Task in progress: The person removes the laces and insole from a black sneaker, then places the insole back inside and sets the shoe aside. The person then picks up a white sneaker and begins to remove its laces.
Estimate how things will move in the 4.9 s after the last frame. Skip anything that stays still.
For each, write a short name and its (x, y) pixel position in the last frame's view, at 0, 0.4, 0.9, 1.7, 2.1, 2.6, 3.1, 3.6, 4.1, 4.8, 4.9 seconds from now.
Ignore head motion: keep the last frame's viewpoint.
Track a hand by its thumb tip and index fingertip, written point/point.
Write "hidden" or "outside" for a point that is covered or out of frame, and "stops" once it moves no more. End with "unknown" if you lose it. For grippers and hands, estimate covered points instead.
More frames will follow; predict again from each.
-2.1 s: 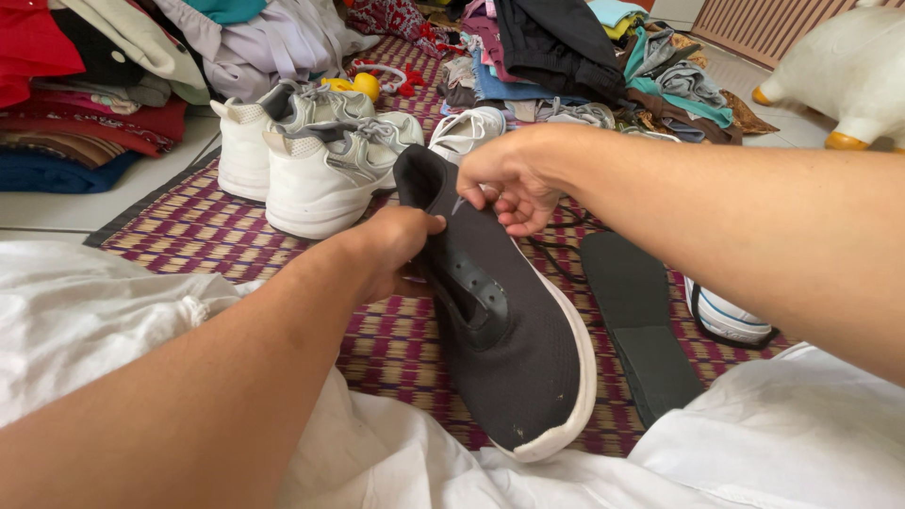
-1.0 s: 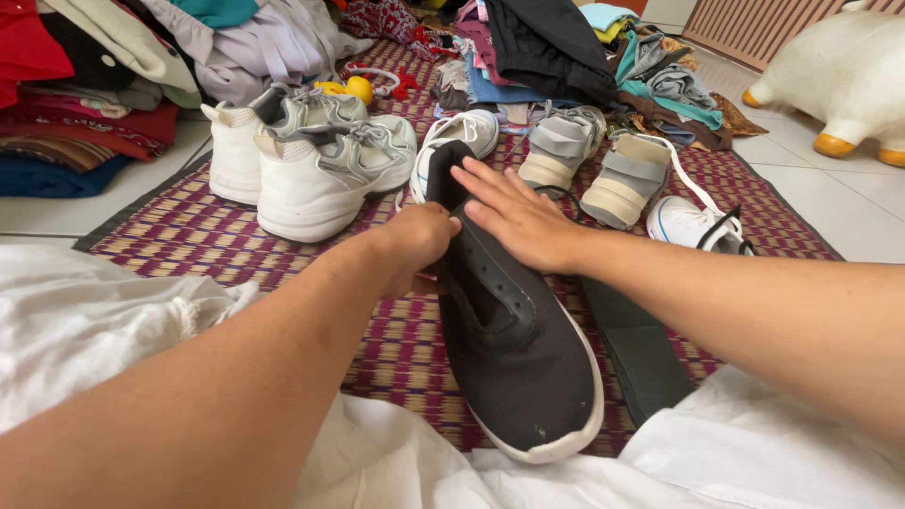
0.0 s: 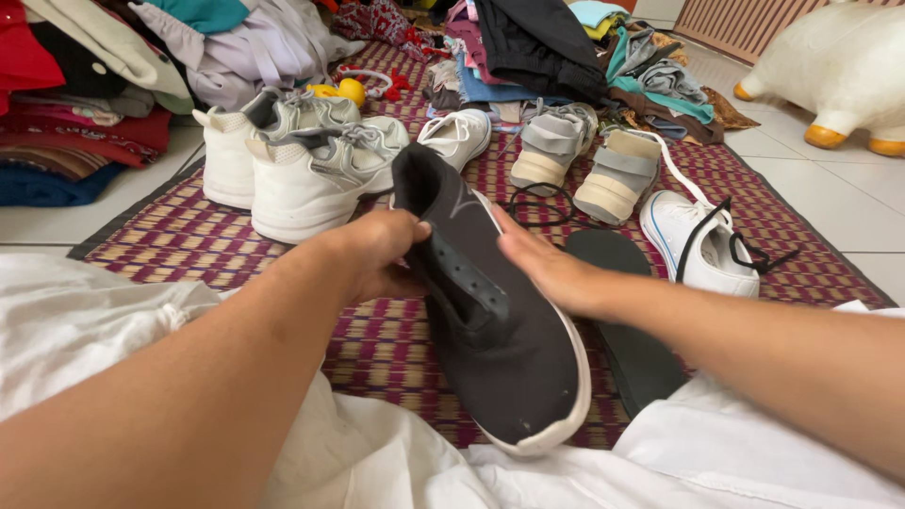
black sneaker with white sole: (488, 304) (486, 303) (489, 304) (457, 152) (412, 143) (414, 148) (417, 145) (438, 143) (517, 135) (484, 299) (480, 293)
left hand: (423, 222)/(429, 235) (425, 221)/(432, 231) (437, 220)/(439, 224) outside/(442, 26) (355, 1)/(364, 54) (353, 9)/(362, 58) (368, 24)/(373, 70) (406, 25)/(414, 73) (549, 50)/(544, 50) (492, 247)/(476, 234) (504, 259)/(480, 247)
right hand: (502, 245)/(493, 214) (490, 243)/(484, 210) (490, 210)/(485, 231) outside (476, 278)/(511, 243) (464, 299)/(500, 228) (434, 243)/(496, 172) (428, 179)/(499, 118) (560, 100)/(484, 144) (499, 237)/(470, 209) (501, 230)/(480, 205)

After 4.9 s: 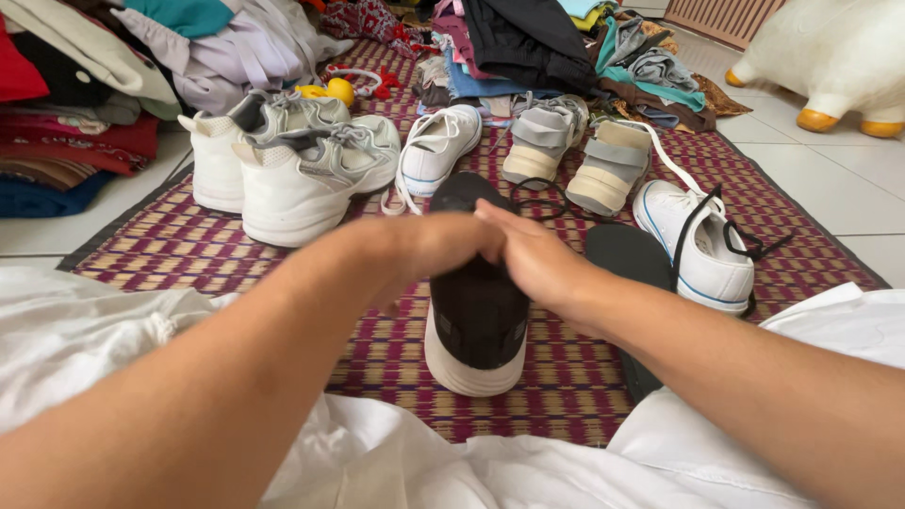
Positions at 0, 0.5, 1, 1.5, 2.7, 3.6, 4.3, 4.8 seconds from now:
black sneaker with white sole: (477, 294) (476, 288) (439, 282) (468, 225) stops
black insole: (631, 264) (631, 264) (637, 315) (514, 197) (558, 316) (534, 294) (545, 314) (548, 324)
left hand: (499, 258)/(476, 248) (476, 275)/(480, 276) (424, 253)/(427, 242) (507, 156)/(518, 181) (528, 238)/(612, 282) (513, 222)/(593, 272) (526, 232)/(604, 283) (532, 238)/(608, 297)
right hand: (496, 230)/(474, 205) (497, 218)/(500, 198) (585, 277)/(624, 241) (560, 179)/(560, 134) (574, 239)/(559, 195) (556, 257)/(532, 215) (606, 199)/(597, 195) (580, 205)/(583, 170)

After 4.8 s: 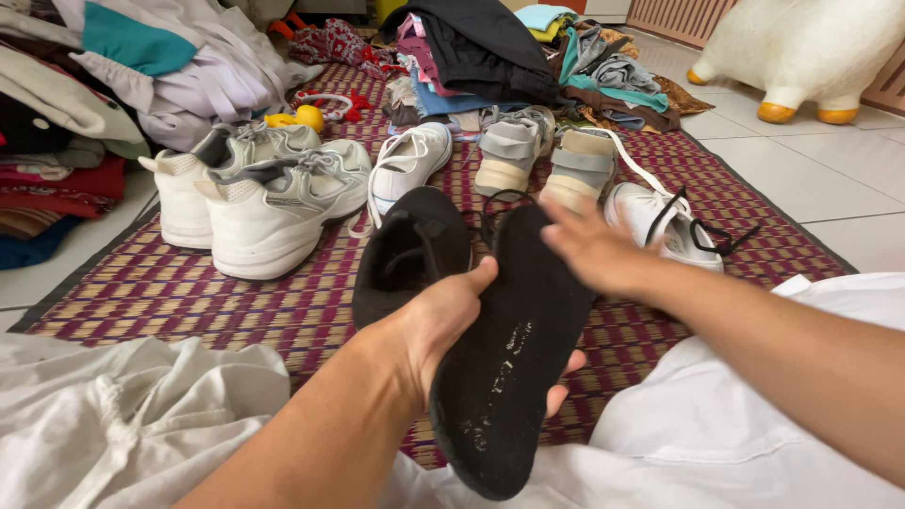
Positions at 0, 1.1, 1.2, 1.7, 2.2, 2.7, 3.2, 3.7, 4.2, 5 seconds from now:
black insole: (512, 346) (496, 318) (499, 319) (507, 326) (514, 317) (498, 241) (514, 282) (510, 280) (495, 287) (521, 306)
left hand: (493, 256)/(572, 313) (474, 239)/(548, 284) (475, 239)/(550, 284) (484, 248)/(559, 292) (489, 239)/(563, 280) (453, 201)/(523, 230) (481, 208)/(558, 247) (480, 209)/(553, 249) (472, 209)/(549, 257) (496, 233)/(570, 292)
right hand: (541, 218)/(542, 182) (512, 248)/(503, 202) (522, 245)/(517, 201) (517, 250)/(520, 204) (504, 244)/(509, 195) (481, 248)/(475, 189) (518, 218)/(517, 169) (500, 212)/(495, 168) (494, 231)/(490, 184) (554, 171)/(567, 141)

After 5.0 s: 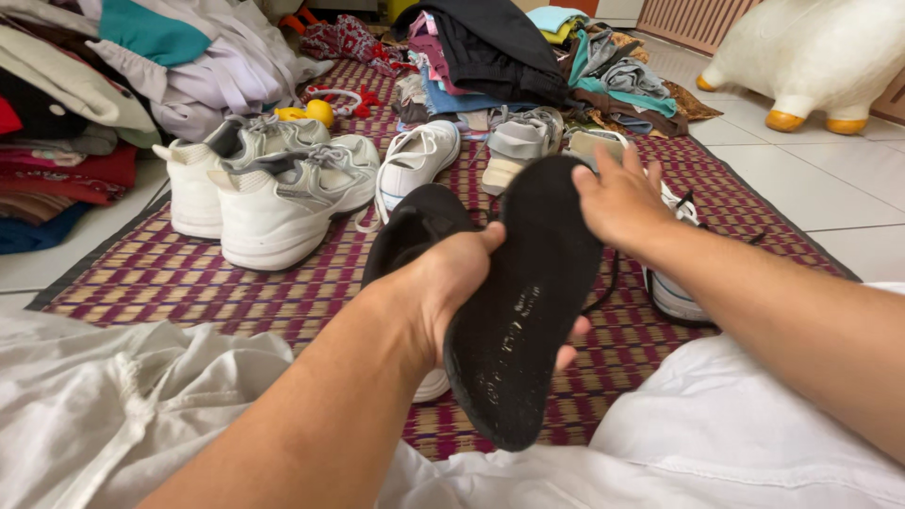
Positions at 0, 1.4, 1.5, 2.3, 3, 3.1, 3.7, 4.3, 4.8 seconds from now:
black sneaker with white sole: (410, 240) (410, 240) (410, 240) (416, 294) (452, 314) (451, 310) (443, 313) (435, 321) (432, 321)
black insole: (523, 300) (501, 241) (500, 236) (613, 215) (599, 236) (602, 255) (639, 223) (568, 315) (520, 182)
left hand: (501, 227)/(573, 286) (496, 207)/(519, 225) (494, 200)/(514, 217) (390, 258)/(364, 206) (430, 238)/(433, 213) (428, 223)/(440, 204) (412, 182)/(417, 169) (421, 208)/(436, 188) (396, 204)/(421, 183)
right hand: (560, 168)/(573, 139) (559, 186)/(552, 181) (539, 191)/(529, 174) (618, 205)/(574, 214) (573, 232)/(564, 272) (577, 232)/(572, 279) (591, 192)/(609, 225) (430, 282)/(497, 303) (424, 219)/(493, 210)

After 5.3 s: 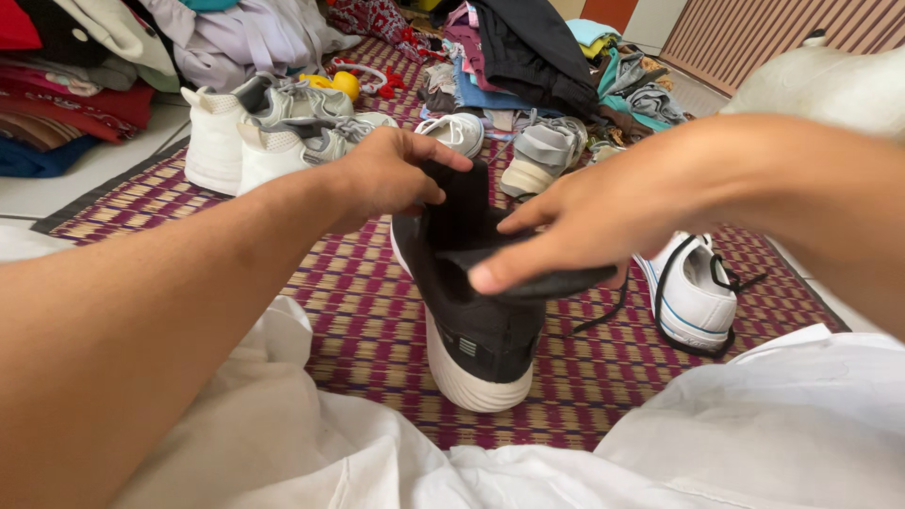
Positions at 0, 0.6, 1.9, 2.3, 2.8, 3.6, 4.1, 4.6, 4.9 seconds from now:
black sneaker with white sole: (467, 300) (468, 294) (472, 286) (491, 293) (497, 295) (497, 268) (486, 269) (525, 244) (611, 200)
black insole: (516, 276) (475, 273) hidden hidden hidden hidden hidden hidden hidden
left hand: (437, 195)/(467, 169) (435, 201)/(477, 171) (460, 212)/(432, 152) (439, 228)/(462, 203) (476, 211)/(455, 201) (370, 159)/(367, 183) (364, 228)/(364, 260) (362, 194)/(372, 235) (402, 160)/(423, 199)
right hand: (499, 280)/(519, 224) (479, 283)/(466, 263) (491, 233)/(487, 258) (525, 236)/(527, 260) (528, 233)/(527, 263) (576, 269)/(552, 246) (578, 262)/(581, 276) (626, 227)/(616, 262) (706, 182)/(678, 219)

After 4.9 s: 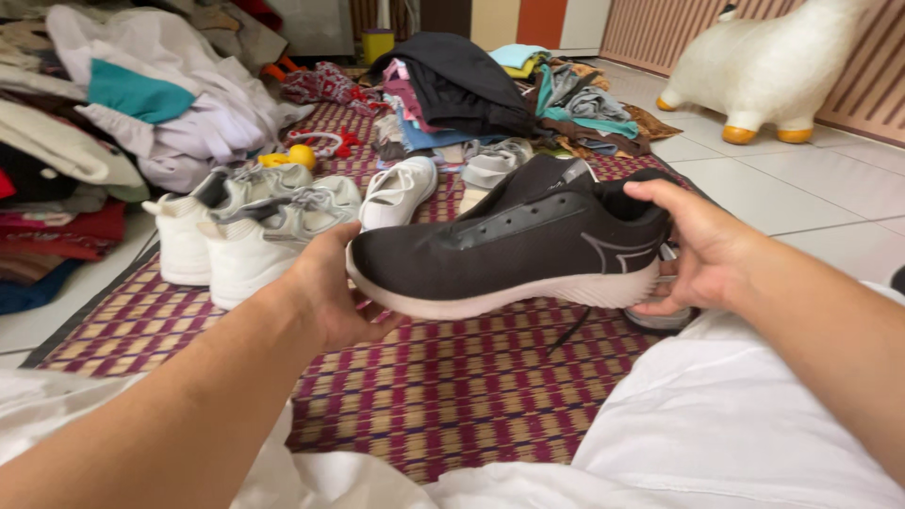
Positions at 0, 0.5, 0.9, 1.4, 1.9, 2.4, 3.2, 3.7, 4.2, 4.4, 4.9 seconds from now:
black sneaker with white sole: (506, 247) (561, 144) (640, 167) (628, 209) (615, 266) (619, 248) (747, 277) stops
white canvas sneaker with blue stripe: (659, 300) (659, 300) (659, 300) (659, 300) (659, 300) (659, 300) (659, 300) (633, 247) (440, 324) (440, 337) (449, 340)
black shoelace: (649, 246) (649, 246) (649, 246) (649, 246) (649, 246) (649, 246) (649, 246) (617, 224) (634, 287) (632, 279) (613, 272)
left hand: (352, 227)/(381, 257) (369, 116)/(398, 163) (640, 86)/(530, 48) (553, 121)/(533, 96) (534, 222)/(528, 191) (523, 246)/(536, 230) (502, 277)/(498, 281) (456, 333)/(451, 339) (429, 303)/(417, 309) (428, 316)/(418, 318) (412, 231)/(418, 238)
right hand: (629, 190)/(622, 224) (694, 83)/(704, 103) (703, 110)/(682, 121) (718, 172)/(719, 180) (691, 251)/(680, 265) (674, 252)/(689, 284) (533, 241)/(551, 245) (635, 230)/(644, 227) (452, 342)/(464, 323) (459, 318)/(457, 310) (431, 308)/(431, 313)

